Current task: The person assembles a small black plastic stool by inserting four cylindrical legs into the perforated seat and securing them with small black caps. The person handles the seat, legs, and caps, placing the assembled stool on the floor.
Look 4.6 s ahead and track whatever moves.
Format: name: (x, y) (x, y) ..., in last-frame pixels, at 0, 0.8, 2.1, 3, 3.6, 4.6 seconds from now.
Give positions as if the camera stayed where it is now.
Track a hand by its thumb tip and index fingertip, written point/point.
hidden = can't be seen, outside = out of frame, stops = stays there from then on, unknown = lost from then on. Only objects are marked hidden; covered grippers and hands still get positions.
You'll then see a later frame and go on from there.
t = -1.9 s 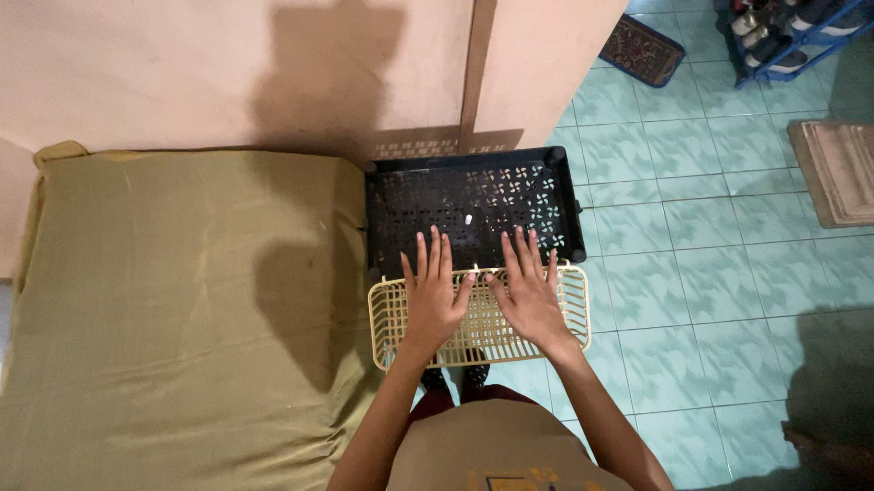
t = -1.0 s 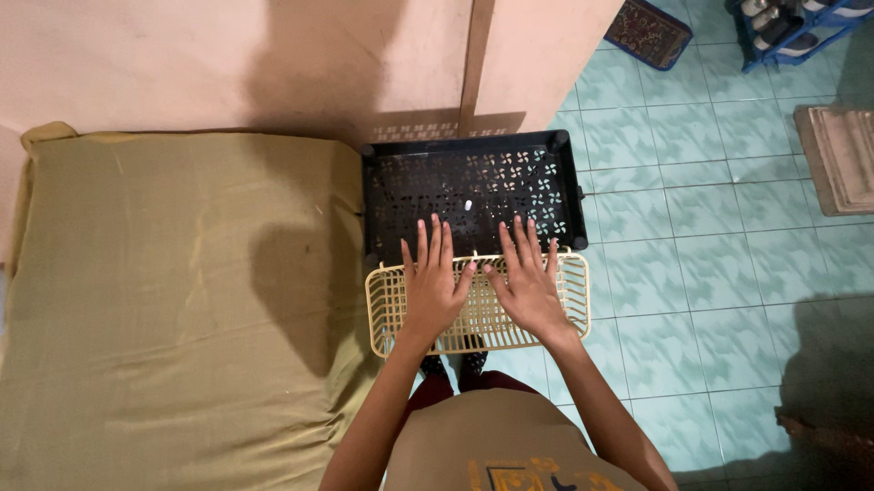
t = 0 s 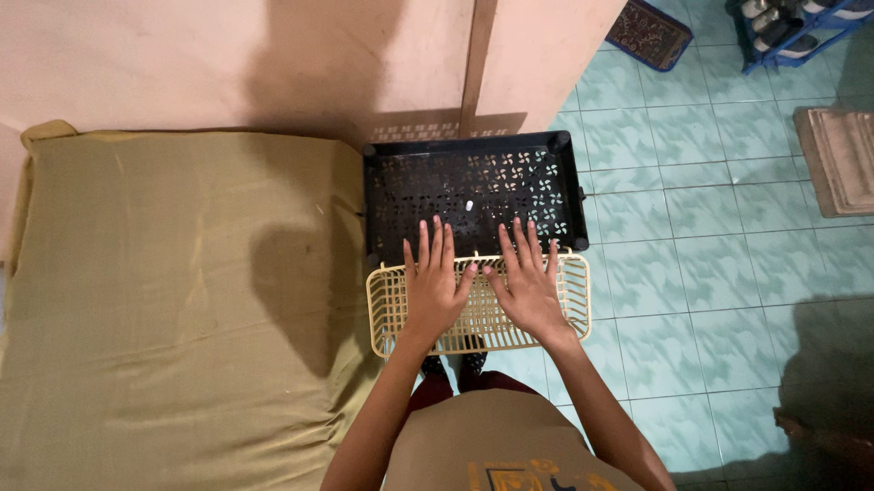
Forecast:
cream plastic basket: (479, 306) (479, 306) (325, 262) outside outside (5, 239)
left hand: (473, 262)/(444, 225) (412, 269)/(387, 232) (217, 347)/(196, 314) outside outside (187, 278)/(177, 254)
right hand: (487, 268)/(504, 227) (536, 282)/(547, 241) (466, 232)/(474, 213) (86, 145)/(92, 104) (67, 126)/(73, 83) (169, 219)/(159, 197)

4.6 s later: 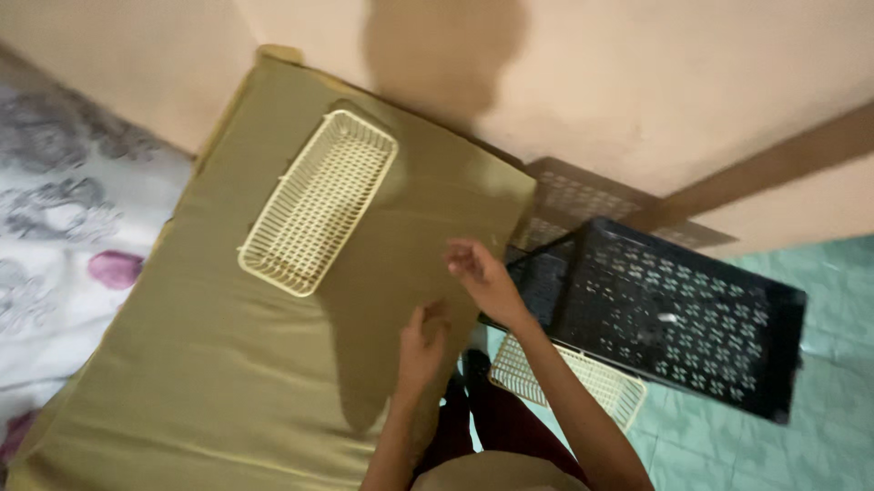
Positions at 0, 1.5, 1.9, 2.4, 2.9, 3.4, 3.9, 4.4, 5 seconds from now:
small white plastic piece: (666, 318) (642, 344) (607, 356) (436, 316) (405, 276) (401, 279) (598, 414) stops
left hand: (442, 325)/(441, 300) (702, 371)/(704, 355) (652, 387)/(653, 369) (437, 327)/(435, 314) (403, 283)/(402, 272) (404, 285)/(395, 268) (520, 366)/(519, 348) (767, 481)/(772, 461) outside
right hand: (454, 268)/(451, 245) (710, 380)/(708, 363) (670, 394)/(659, 376) (449, 354)/(442, 321) (415, 304)/(410, 277) (413, 308)/(414, 278) (532, 405)/(526, 373) outside outside

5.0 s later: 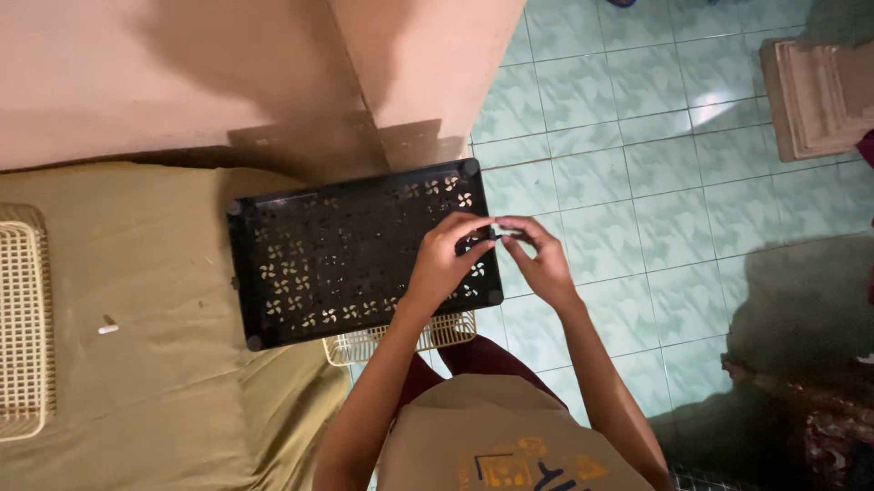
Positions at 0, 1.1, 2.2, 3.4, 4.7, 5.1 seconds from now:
small black plastic clip: (498, 237) (498, 236) (511, 225) (167, 346) (126, 300) (126, 300)
left hand: (494, 244)/(493, 216) (493, 244)/(493, 227) (500, 238)/(503, 226) (198, 344)/(176, 333) (172, 272)/(165, 263) (260, 258)/(243, 233)
right hand: (505, 240)/(500, 223) (503, 242)/(501, 233) (510, 243)/(509, 233) (199, 347)/(190, 330) (183, 293)/(158, 281) (292, 244)/(280, 221)

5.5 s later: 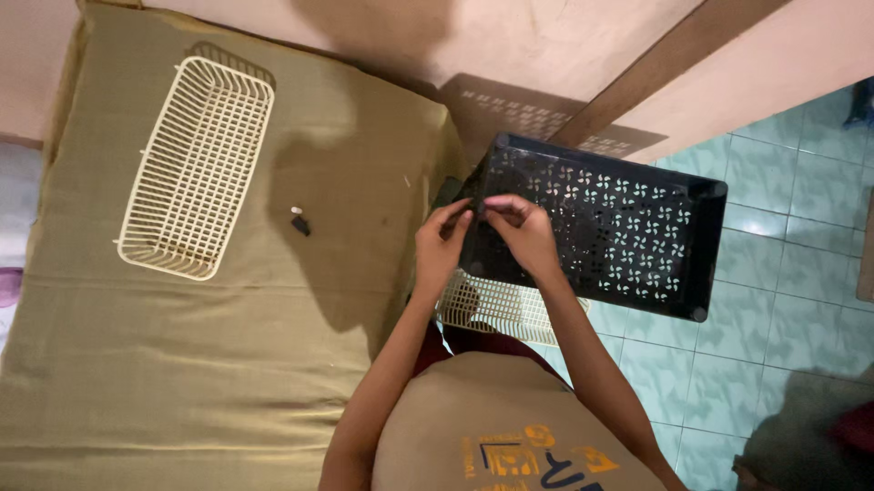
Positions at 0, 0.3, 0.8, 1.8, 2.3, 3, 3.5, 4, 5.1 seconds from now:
cream plastic basket: (508, 308) (508, 308) (508, 308) (508, 308) (508, 308) (508, 308) (482, 297) (477, 301) (456, 333)
small black plastic clip: (477, 206) (474, 206) (477, 202) (308, 220) (293, 211) (236, 210) stops
left hand: (469, 216)/(468, 203) (470, 216)/(468, 202) (474, 214)/(472, 200) (300, 234)/(292, 222) (279, 222)/(270, 215) (434, 328)/(426, 311) (498, 332)/(460, 328) (498, 329)/(482, 328) (474, 377)/(438, 365)
right hand: (491, 215)/(488, 205) (487, 213)/(484, 205) (492, 193)/(489, 187) (308, 218)/(297, 208) (311, 220)/(292, 204) (488, 307)/(479, 298) (526, 281)/(528, 271) (516, 283)/(516, 274) (505, 314)/(498, 294)

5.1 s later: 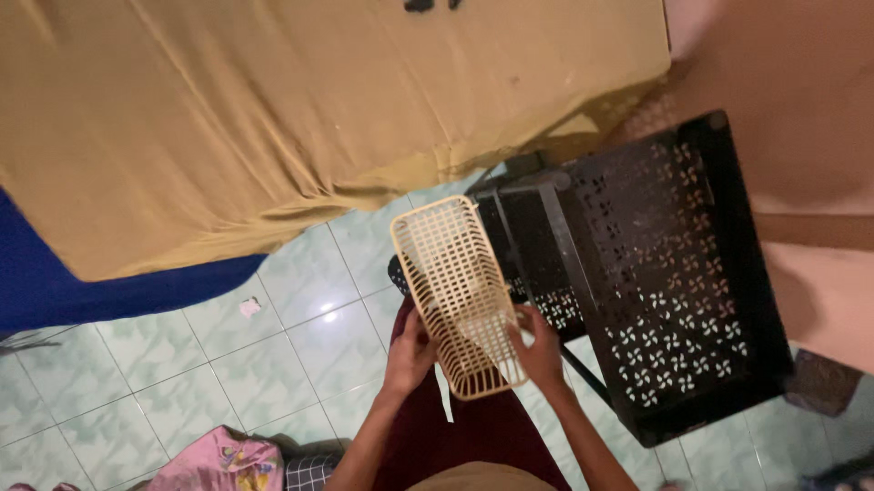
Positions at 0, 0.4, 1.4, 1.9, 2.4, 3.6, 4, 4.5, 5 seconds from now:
cream plastic basket: (459, 297) (373, 243) outside outside outside outside stops
small white plastic piece: outside outside outside outside outside outside (466, 10) outside outside
small black plastic clip: (453, 3) (453, 3) (453, 3) (453, 3) (453, 3) (453, 3) (455, 37) outside outside
small black plastic clip: (419, 5) (419, 5) (419, 5) (419, 5) (419, 5) (419, 5) (419, 27) outside outside
left hand: (436, 341)/(419, 302) (361, 305)/(336, 265) outside outside outside outside (421, 2)/outside outside outside
right hand: (507, 326)/(515, 308) (462, 326)/(474, 280) outside outside outside outside (455, 12)/outside outside outside

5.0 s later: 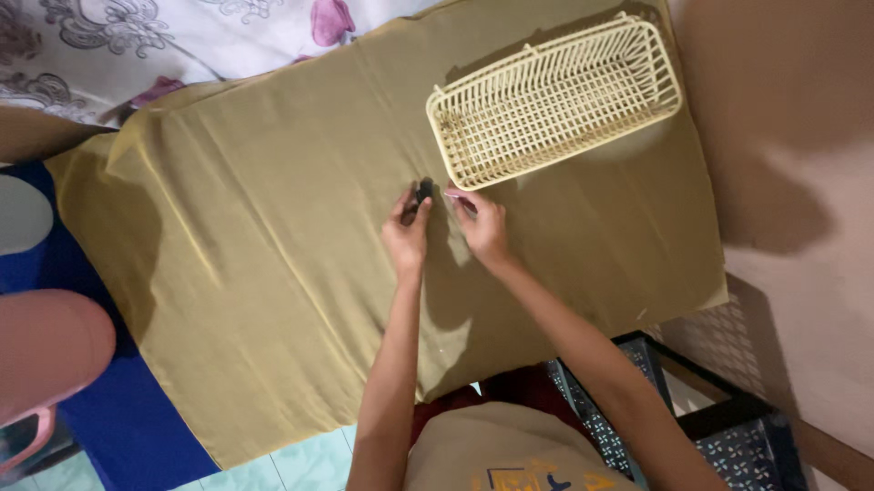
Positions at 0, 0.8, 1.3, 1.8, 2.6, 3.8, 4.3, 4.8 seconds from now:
small white plastic piece: (448, 194) (445, 186) (445, 215) stops
small black plastic clip: (426, 188) (436, 187) (436, 215) stops
small black plastic clip: (421, 195) (430, 173) (430, 203) stops
black perforated plastic rack: (724, 457) (724, 457) (724, 457) (724, 457) outside outside outside outside
left hand: (427, 201)/(413, 185) (436, 200)/(427, 182) (493, 299)/(490, 285) (633, 471)/(640, 456) (674, 430)/(650, 404) (715, 456)/(745, 417) (709, 421)/(722, 417) (708, 427)/(711, 429)
right hand: (454, 199)/(450, 187) (447, 199)/(448, 180) (526, 313)/(525, 298) outside outside outside (796, 468)/outside (762, 456)/(751, 454)

